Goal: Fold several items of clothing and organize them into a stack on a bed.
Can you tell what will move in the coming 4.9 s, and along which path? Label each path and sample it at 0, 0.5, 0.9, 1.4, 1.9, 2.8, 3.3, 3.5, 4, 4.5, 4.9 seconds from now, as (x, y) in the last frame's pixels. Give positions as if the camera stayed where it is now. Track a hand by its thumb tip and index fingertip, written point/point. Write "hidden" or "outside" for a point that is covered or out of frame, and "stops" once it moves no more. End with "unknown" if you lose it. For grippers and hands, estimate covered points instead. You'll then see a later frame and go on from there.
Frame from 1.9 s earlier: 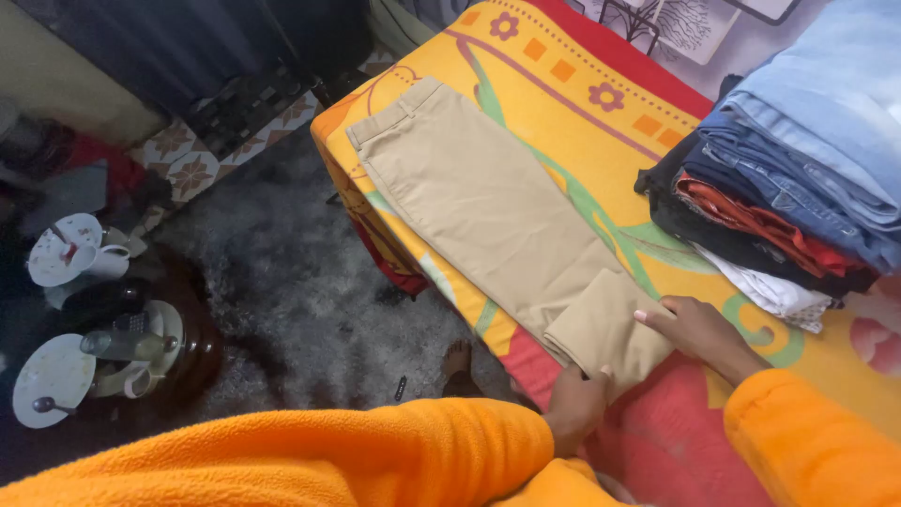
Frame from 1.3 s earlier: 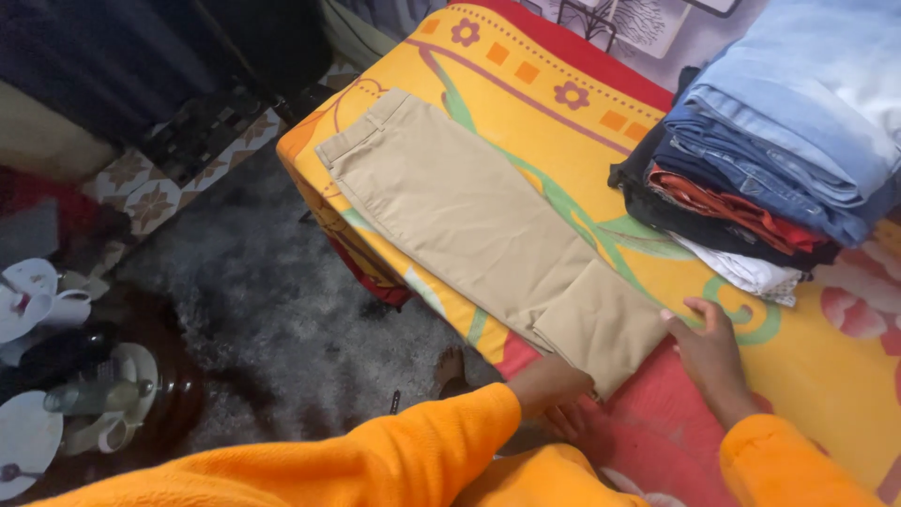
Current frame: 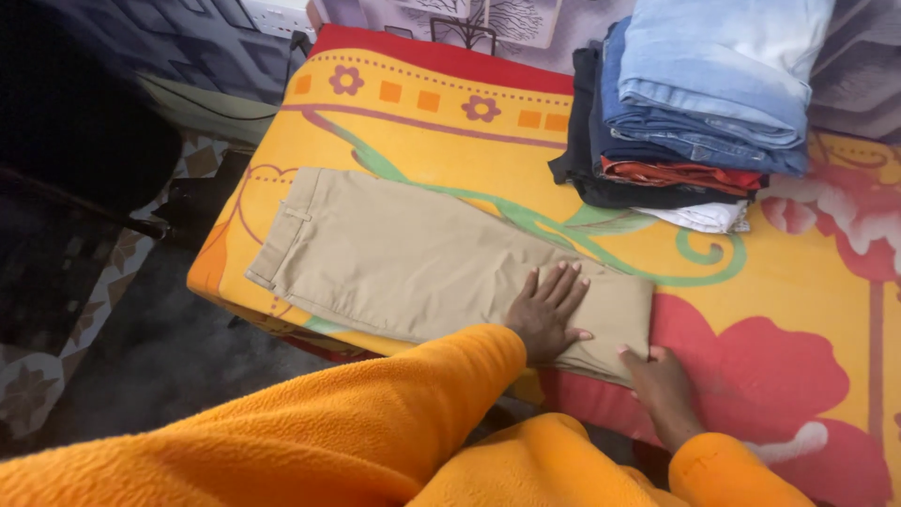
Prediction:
beige khaki trousers: (448, 273) (455, 279) (436, 271) (437, 258) (422, 236) (408, 250) (392, 247) (398, 251) (390, 243) (332, 216) (325, 209)
left hand: (591, 335)/(584, 279) (571, 350)/(554, 296) (534, 346)/(534, 314) (505, 336)/(514, 323) (551, 200)/(564, 223) (443, 266)/(432, 267) (468, 277)/(468, 231) (467, 282)/(462, 231) (428, 338)/(414, 266) (369, 285)/(359, 262) (346, 267)/(351, 263)
right hand: (622, 348)/(629, 359) (626, 352)/(618, 351) (600, 303)/(591, 306) (498, 290)/(512, 316) (529, 297)/(532, 319) (472, 323)/(491, 260) (468, 325)/(496, 266) (480, 323)/(522, 269) (488, 253)/(489, 251) (367, 194)/(375, 203) (296, 232)/(305, 214)

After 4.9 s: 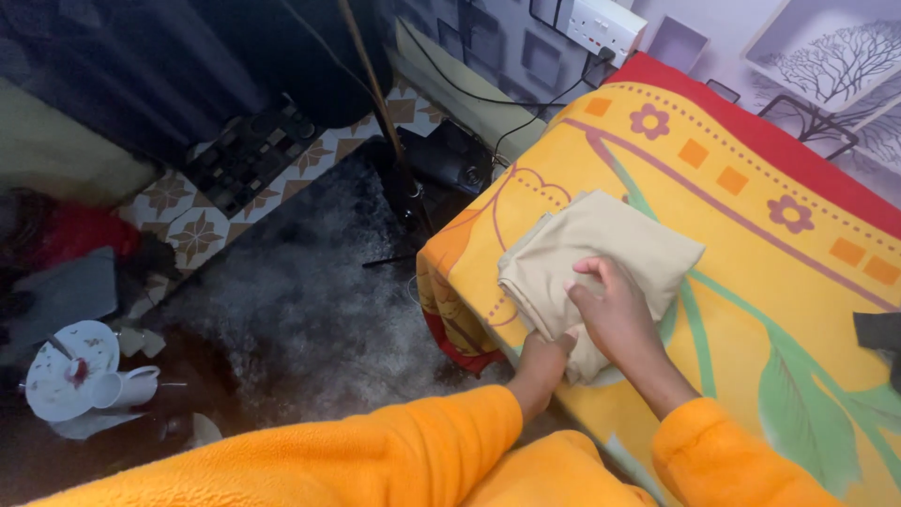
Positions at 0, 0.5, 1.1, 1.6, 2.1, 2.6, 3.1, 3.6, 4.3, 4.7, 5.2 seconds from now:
beige khaki trousers: (594, 268) (593, 274) (647, 346) (663, 354) (644, 346) (650, 345) (647, 346) (653, 348) (649, 354) (655, 360) (666, 358)
left hand: (574, 329)/(571, 322) (592, 335)/(577, 330) (655, 438)/(672, 419) (686, 402)/(688, 358) (646, 411)/(652, 364) (642, 438)/(646, 399) (650, 441)/(652, 407) (541, 279)/(497, 269) (554, 275)/(534, 283) (572, 274)/(569, 274) (628, 291)/(624, 283)
right hand: (572, 286)/(581, 269) (668, 283)/(688, 250) (861, 383)/(792, 374) (689, 378)/(689, 336) (695, 333)/(699, 308) (719, 319)/(708, 304) (709, 323)/(709, 302) (672, 379)/(692, 332) (720, 401)/(749, 364) (668, 355)/(689, 333) (679, 325)/(701, 298)

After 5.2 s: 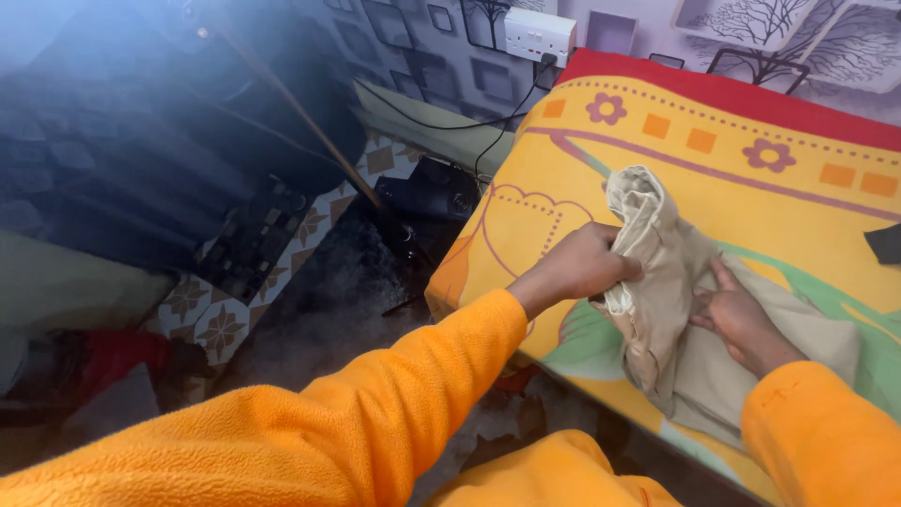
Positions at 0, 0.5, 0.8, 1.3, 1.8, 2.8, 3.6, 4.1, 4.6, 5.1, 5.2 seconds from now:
beige khaki trousers: (697, 324) (736, 320) (777, 334) (809, 348) (819, 366) (785, 356) (802, 366) (791, 346) (806, 350) (786, 369) (785, 369)
left hand: (636, 272)/(631, 265) (714, 270)/(693, 255) (811, 299)/(775, 297) outside (806, 295)/(775, 264) (701, 331)/(676, 342) (744, 361)/(674, 352) (732, 369)/(679, 371) (798, 375)/(742, 315) (805, 433)/(761, 359) (800, 428)/(758, 356)
right hand: (700, 288)/(714, 256) (739, 339)/(736, 311) (817, 341)/(766, 327) (893, 417)/(835, 395) (870, 420)/(862, 402) (811, 414)/(814, 416) (749, 319)/(694, 287) (716, 264)/(711, 260) (781, 313)/(775, 262) (768, 340)/(785, 281) (777, 340)/(790, 280)

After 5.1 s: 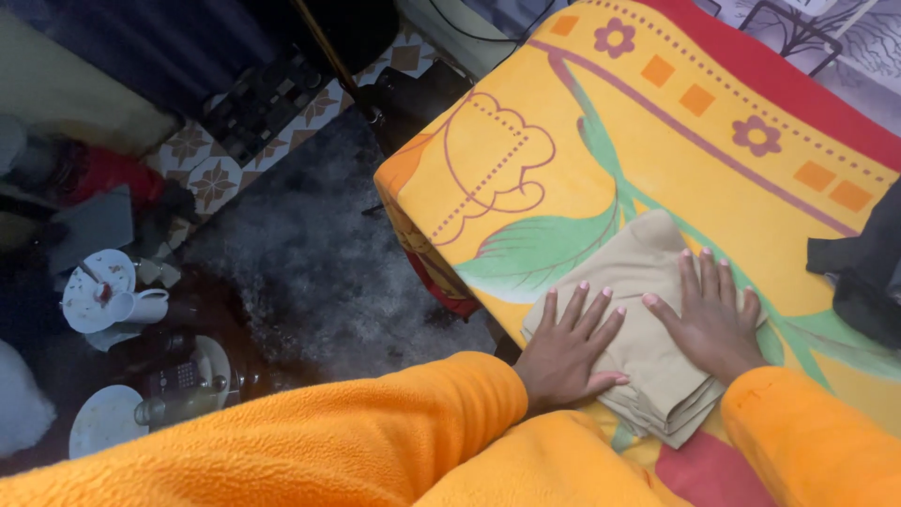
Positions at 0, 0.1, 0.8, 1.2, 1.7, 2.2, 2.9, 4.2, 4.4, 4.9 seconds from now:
left hand: (626, 380)/(618, 308) (624, 375)/(618, 305) (645, 348)/(651, 308) (644, 351)/(659, 304) (681, 382)/(710, 332) (673, 250)/(681, 214) (615, 300)/(593, 282) (669, 360)/(679, 319) (644, 361)/(669, 327) (641, 358)/(652, 333)
right hand: (646, 301)/(690, 252) (653, 302)/(692, 251) (646, 386)/(642, 385) (660, 398)/(650, 398) (665, 399)/(642, 403) (661, 404)/(636, 410) (667, 409)/(653, 418) (645, 323)/(655, 324) (658, 327)/(666, 329) (666, 332)/(671, 335)

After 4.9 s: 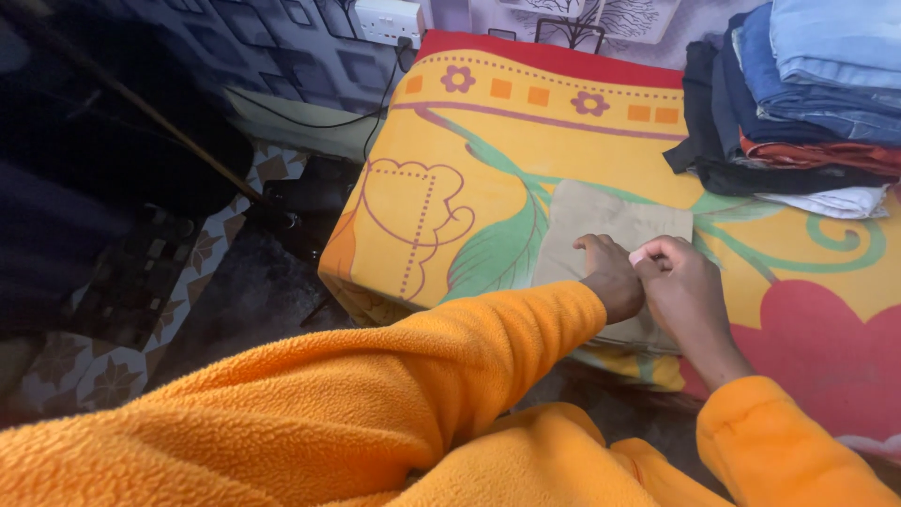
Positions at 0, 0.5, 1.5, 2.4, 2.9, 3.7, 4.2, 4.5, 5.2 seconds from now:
left hand: (625, 295)/(620, 273) (644, 281)/(634, 279) (652, 280)/(642, 282) (618, 337)/(642, 279) (578, 255)/(555, 223) (602, 259)/(592, 217) (613, 220)/(605, 187) (611, 216)/(604, 183) (561, 277)/(540, 242)
right hand: (635, 259)/(639, 260) (634, 257)/(626, 258) (622, 274)/(613, 271) (650, 312)/(660, 320) (638, 300)/(673, 258) (606, 269)/(635, 232) (613, 275)/(643, 235) (618, 268)/(646, 230) (595, 297)/(618, 256)

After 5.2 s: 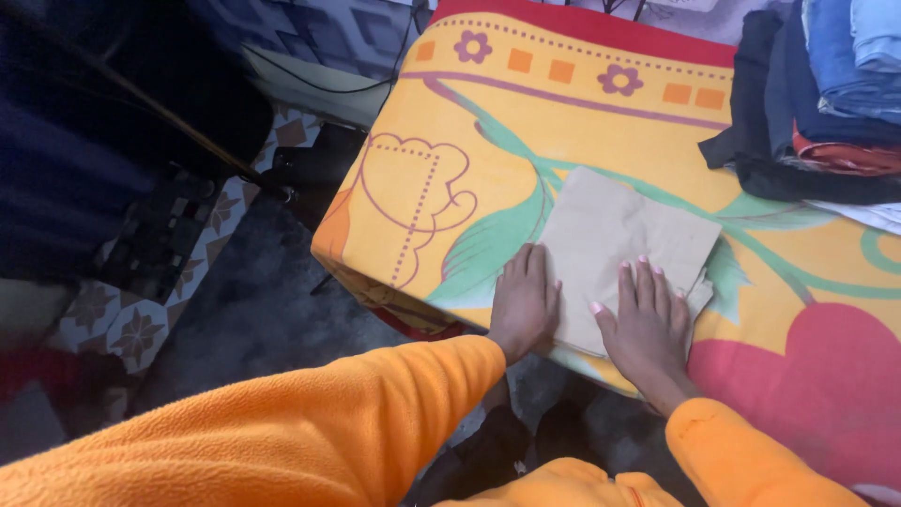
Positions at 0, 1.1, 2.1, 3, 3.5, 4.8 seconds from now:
beige khaki trousers: (622, 265) (628, 269) (630, 280) (630, 273) (606, 265) (626, 289)
left hand: (562, 283)/(544, 243) (555, 214)/(539, 226) (615, 269)/(613, 251) (625, 241)/(614, 191) (668, 340)/(654, 274) (575, 257)/(574, 276)
right hand: (597, 306)/(628, 263) (680, 272)/(682, 244) (642, 251)/(645, 230) (660, 268)/(689, 237) (658, 282)/(669, 230) (691, 308)/(661, 312)

